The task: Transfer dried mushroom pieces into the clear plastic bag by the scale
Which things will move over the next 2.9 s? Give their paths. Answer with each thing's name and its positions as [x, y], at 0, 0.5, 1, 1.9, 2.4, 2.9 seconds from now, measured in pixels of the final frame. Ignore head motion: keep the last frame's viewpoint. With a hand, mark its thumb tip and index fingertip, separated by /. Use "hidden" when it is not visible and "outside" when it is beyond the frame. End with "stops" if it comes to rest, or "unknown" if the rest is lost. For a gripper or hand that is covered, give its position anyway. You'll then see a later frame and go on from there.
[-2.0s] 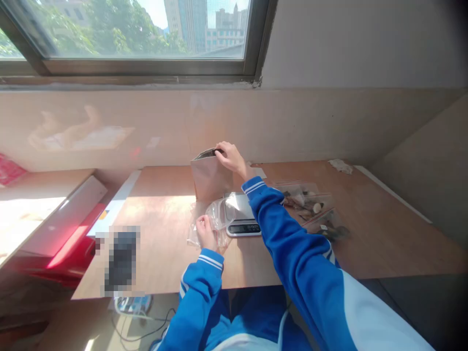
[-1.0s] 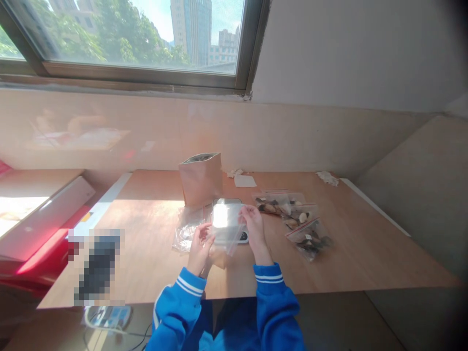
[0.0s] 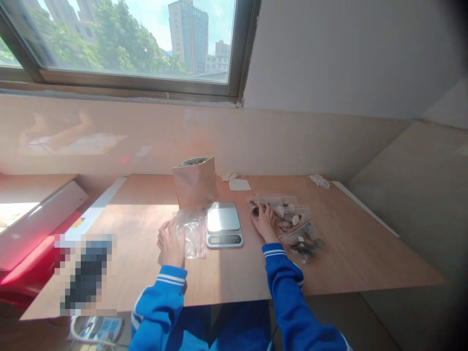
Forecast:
clear zip bag of light and brown mushroom slices: [260, 207] [265, 206] [216, 242] [197, 233] [203, 234] [204, 234]
left hand: [182, 228]/[177, 218] [202, 234]/[201, 226] [214, 232]/[206, 242] unknown
right hand: [255, 215]/[257, 204] [263, 208]/[263, 204] [234, 222]/[236, 217] [207, 242]/[206, 240] [214, 242]/[210, 248] [215, 242]/[214, 250]

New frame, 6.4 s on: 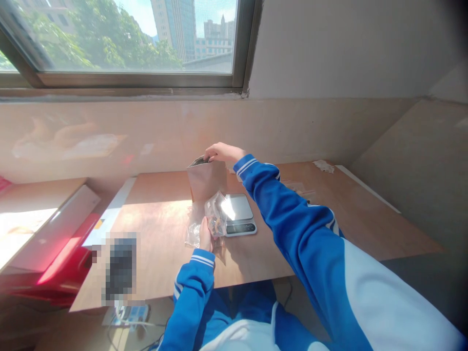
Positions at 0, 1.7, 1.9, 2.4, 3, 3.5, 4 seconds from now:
clear zip bag of light and brown mushroom slices: [215, 214] [225, 215] [220, 216] [221, 214] [207, 221] stops
bunch of brown dried mushroom slices: hidden hidden hidden [228, 213] [233, 194] [200, 141] [203, 158]
left hand: [207, 214]/[214, 218] [218, 220]/[219, 216] [213, 218]/[214, 219] [218, 217]/[214, 221] [196, 220]/[194, 222] stops
right hand: [210, 161]/[206, 162] [224, 213]/[227, 214] [227, 213]/[231, 216] [220, 211]/[222, 210] [230, 186]/[232, 188] [195, 142]/[198, 141] [202, 158]/[205, 159]

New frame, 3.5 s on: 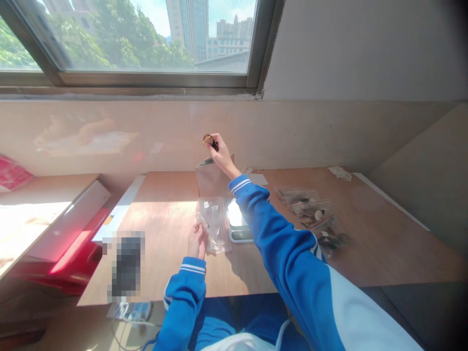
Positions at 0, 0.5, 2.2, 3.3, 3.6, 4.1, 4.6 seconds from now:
bunch of brown dried mushroom slices: [211, 142] [213, 160] hidden hidden hidden hidden hidden
right hand: [206, 143]/[209, 142] [212, 160]/[215, 161] [226, 213]/[222, 205] [223, 183]/[215, 184] [208, 225]/[206, 228] [214, 226]/[211, 222] [217, 151]/[211, 149]

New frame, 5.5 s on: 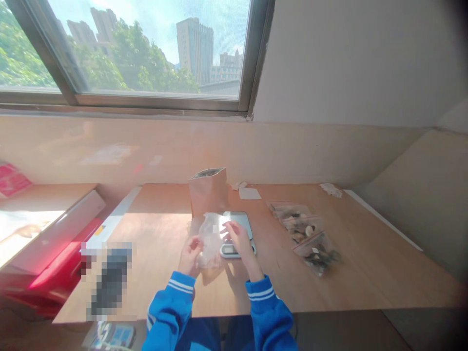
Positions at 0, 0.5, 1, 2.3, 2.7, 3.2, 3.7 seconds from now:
clear zip bag of light and brown mushroom slices: [211, 240] [211, 249] [205, 241] stops
clear zip bag of dark mushroom slices: [317, 253] [317, 253] [317, 253] [330, 259] [332, 268] [321, 262] [208, 257]
left hand: [203, 243]/[201, 238] [200, 245]/[202, 239] [195, 241]/[187, 229] unknown
right hand: [226, 222]/[224, 225] [212, 255]/[219, 232] [255, 249]/[255, 241] [321, 267]/[322, 267] [319, 268]/[327, 267] [323, 262]/[326, 266] [221, 265]/[221, 269]

